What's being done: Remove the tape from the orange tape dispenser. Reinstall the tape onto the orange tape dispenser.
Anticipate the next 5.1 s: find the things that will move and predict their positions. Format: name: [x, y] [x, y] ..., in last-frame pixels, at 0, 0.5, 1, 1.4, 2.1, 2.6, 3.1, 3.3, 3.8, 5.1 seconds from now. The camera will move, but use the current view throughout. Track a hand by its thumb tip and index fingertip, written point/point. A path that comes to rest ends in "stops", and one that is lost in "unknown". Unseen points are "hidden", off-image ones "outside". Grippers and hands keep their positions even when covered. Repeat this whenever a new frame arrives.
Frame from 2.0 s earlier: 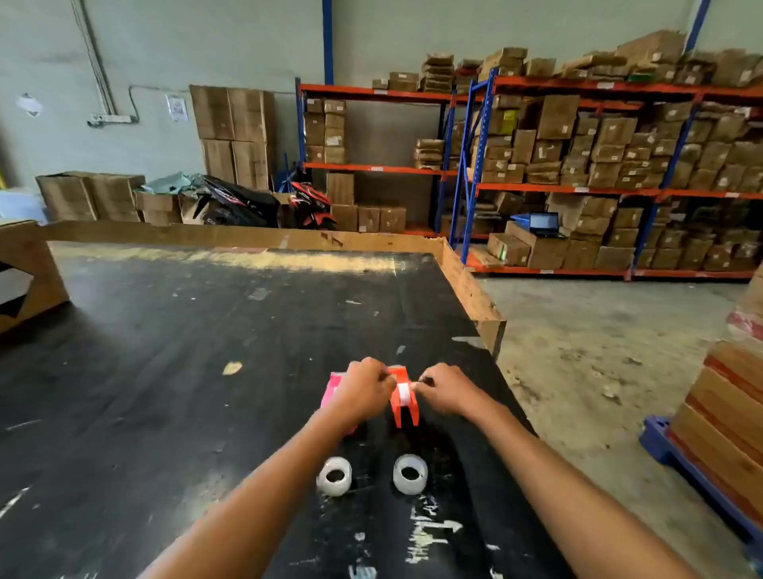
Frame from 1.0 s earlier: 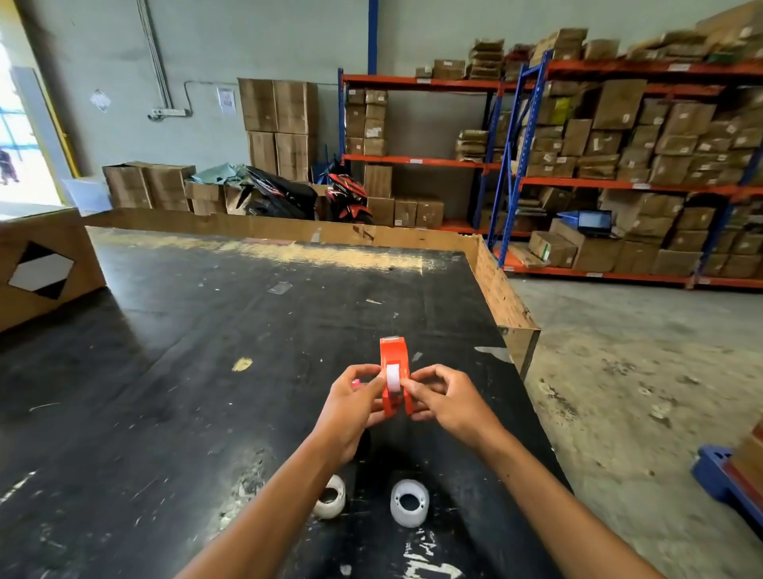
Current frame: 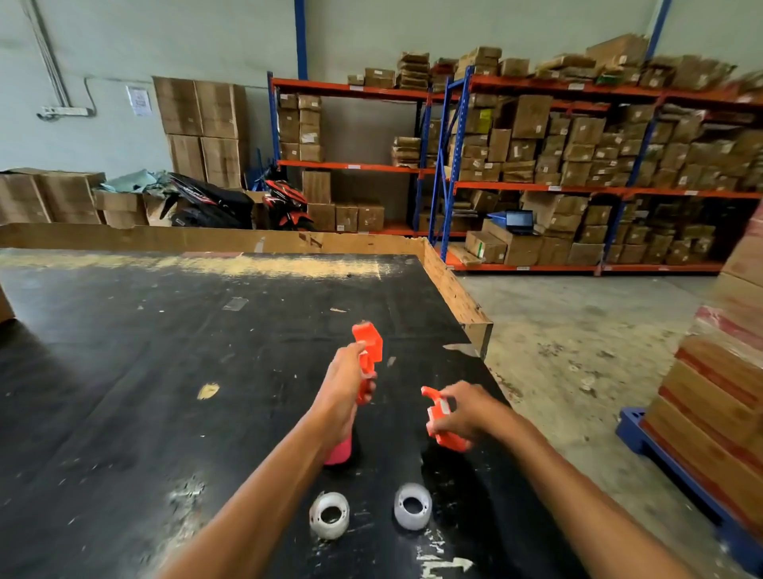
orange tape dispenser body: [367, 356] [375, 381] [378, 377] [387, 386] [357, 403] [353, 391] [356, 377] [357, 382] [350, 389] [361, 374]
orange dispenser side cover: [445, 423] [430, 425] [419, 436] [419, 436] [419, 436] [419, 436] [419, 436] [419, 436] [420, 431] [379, 385]
clear tape roll: [412, 506] [412, 506] [412, 506] [412, 506] [405, 493] [371, 382] [358, 376] [356, 382] [351, 392] [364, 386]
white empty tape core: [374, 385] [369, 386] [374, 387] [457, 473] [463, 515] stops
left hand: [364, 346]/[372, 359] [364, 372]/[381, 383] [372, 368]/[391, 379] [378, 375]/[395, 386] [351, 388]/[369, 396] [350, 376]/[367, 386] [351, 358]/[367, 375] [349, 348]/[374, 374] [348, 372]/[354, 385] [357, 369]/[365, 370]
right hand: [429, 428]/[437, 414] [420, 400]/[427, 407] [369, 394]/[371, 386] [448, 480]/[464, 468] [389, 505]/[406, 476] [373, 404]/[363, 355] [365, 403]/[350, 353] [363, 401]/[350, 354] [402, 420]/[424, 422] [371, 370]/[374, 355]

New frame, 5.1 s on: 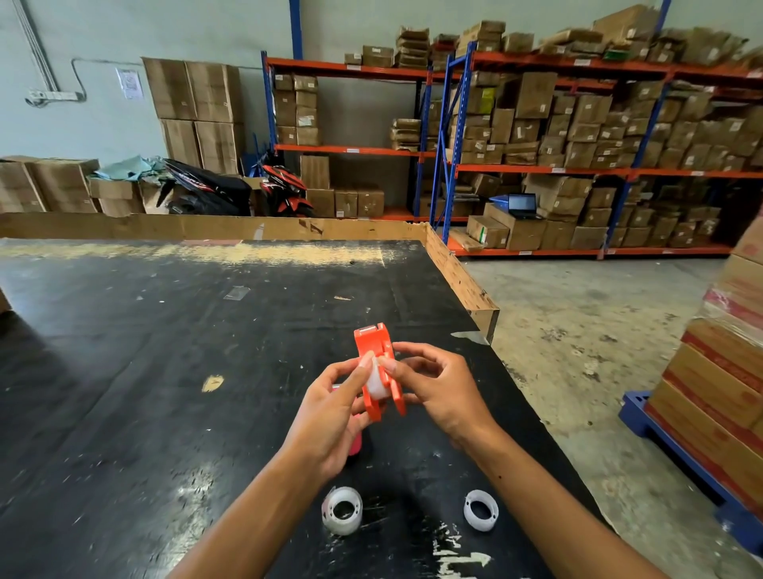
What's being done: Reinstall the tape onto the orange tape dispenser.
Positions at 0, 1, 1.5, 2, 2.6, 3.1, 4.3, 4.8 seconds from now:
orange tape dispenser body: [373, 367] [374, 349] [374, 344] [376, 350] [384, 366] [396, 383] [395, 391] [390, 377]
orange dispenser side cover: [393, 378] [392, 361] [391, 358] [393, 366] [399, 385] [404, 391] [399, 400] [395, 385]
clear tape roll: [377, 378] [374, 360] [373, 356] [378, 361] [381, 373] [385, 397] [383, 400] [381, 384]
left hand: [371, 362]/[377, 362] [362, 348]/[383, 341] [361, 343]/[379, 333] [365, 349]/[377, 333] [405, 392]/[407, 361] [402, 408]/[399, 392] [399, 400]/[383, 405] [396, 387]/[381, 390]
right hand: [384, 363]/[387, 347] [387, 346]/[384, 331] [385, 337]/[388, 308] [379, 329]/[378, 333] [382, 342]/[385, 350] [409, 338]/[410, 348] [411, 365]/[407, 364] [406, 357]/[398, 360]

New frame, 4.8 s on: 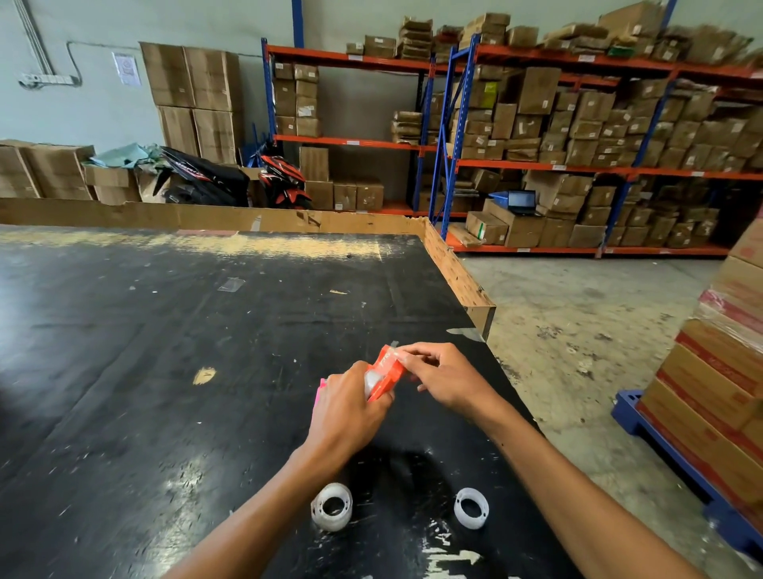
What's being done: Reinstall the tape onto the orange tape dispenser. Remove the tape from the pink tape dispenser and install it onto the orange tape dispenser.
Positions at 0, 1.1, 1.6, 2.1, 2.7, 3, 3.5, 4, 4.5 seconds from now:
orange tape dispenser body: [383, 374] [413, 402] [412, 403] [411, 396] stops
orange dispenser side cover: [387, 382] [428, 413] stops
pink tape dispenser: [320, 402] [320, 402] [320, 402] [320, 402] [330, 410] [330, 420] [331, 419] [317, 433] [317, 433]
clear tape roll: [373, 381] [418, 400] stops
white empty tape core: [332, 410] [332, 410] [332, 410] [332, 410] [341, 407] [342, 412] [347, 399] [355, 401] [325, 398]
small clear plastic spindle: hidden hidden hidden hidden hidden hidden [346, 399] [353, 401] [322, 397]
left hand: [388, 384]/[373, 386] [431, 418]/[424, 415] [422, 416]/[406, 399] [304, 407]/[309, 430] [329, 414]/[324, 403] [333, 415]/[333, 409] [327, 416]/[326, 405] [332, 385]/[336, 386] [321, 387]/[328, 391]
right hand: [399, 354]/[392, 357] [422, 371]/[423, 396] [431, 366]/[431, 387] [349, 407]/[356, 428] [331, 416]/[334, 396] [334, 424]/[338, 407] [337, 410]/[348, 404] [342, 420]/[349, 393] [316, 404]/[321, 398]

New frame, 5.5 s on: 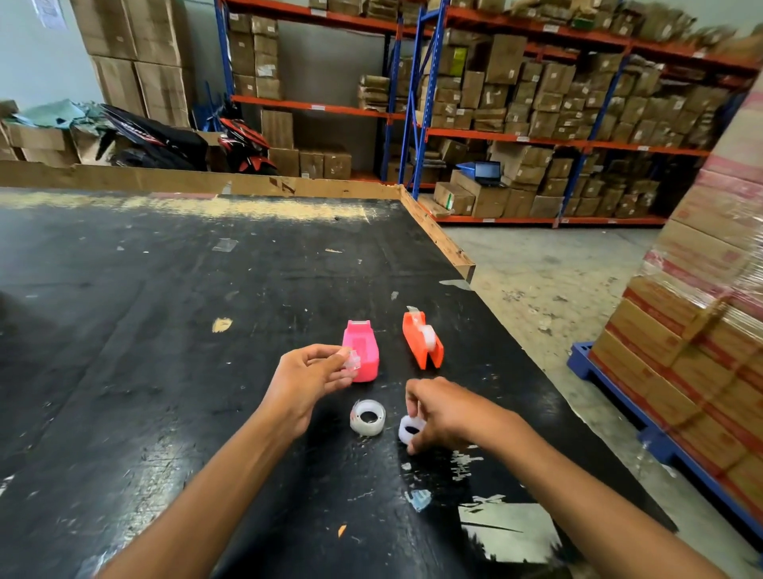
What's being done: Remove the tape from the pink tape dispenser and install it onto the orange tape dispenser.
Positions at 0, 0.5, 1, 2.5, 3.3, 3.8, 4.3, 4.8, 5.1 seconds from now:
clear tape roll: [367, 417] [360, 401] [346, 354] [361, 325] [369, 326] [357, 333] [356, 343] stops
small clear plastic spindle: [351, 361] [331, 374] [336, 355] [361, 325] [370, 326] hidden hidden hidden hidden
left hand: [346, 352]/[352, 354] [328, 362]/[329, 366] [332, 350]/[337, 357] [339, 333]/[349, 323] [383, 373]/[343, 305] [382, 368]/[338, 305] stops
right hand: [406, 451]/[412, 416] [356, 412]/[359, 395] [349, 368]/[345, 339] [361, 325]/[368, 298] [366, 320]/[371, 304] [356, 329]/[364, 341] [357, 336]/[361, 347] [349, 318]/[367, 347] [356, 343]/[363, 348]

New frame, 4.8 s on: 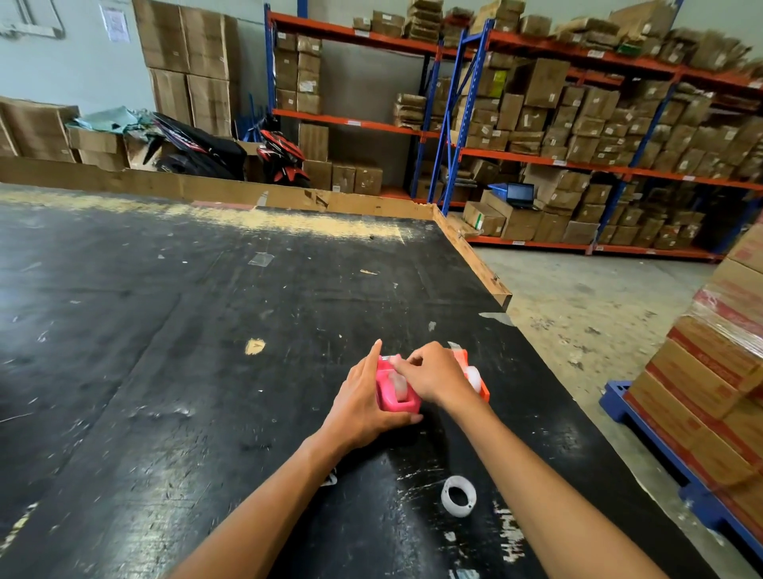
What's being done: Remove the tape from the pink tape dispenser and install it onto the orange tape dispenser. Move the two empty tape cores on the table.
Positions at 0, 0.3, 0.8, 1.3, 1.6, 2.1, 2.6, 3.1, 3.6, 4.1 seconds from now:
clear tape roll: [398, 383] [400, 385] [401, 386] [401, 383] [399, 383] [399, 383] [398, 384] [407, 379] [415, 382] [411, 376]
left hand: [423, 417]/[377, 337] [422, 418]/[377, 339] [424, 419]/[378, 341] [425, 418]/[378, 339] [424, 418]/[381, 340] [423, 418]/[387, 346] [424, 418]/[382, 341] [433, 415]/[393, 337] [434, 406]/[424, 376] [480, 511]/[471, 484]
right hand: [390, 355]/[408, 388] [396, 382]/[403, 389] [398, 365]/[396, 365] [390, 348]/[389, 349] [383, 350]/[383, 352] [399, 346]/[386, 354] [409, 344]/[395, 348] [430, 369]/[420, 367] [488, 385]/[476, 389] [538, 499]/[520, 467]

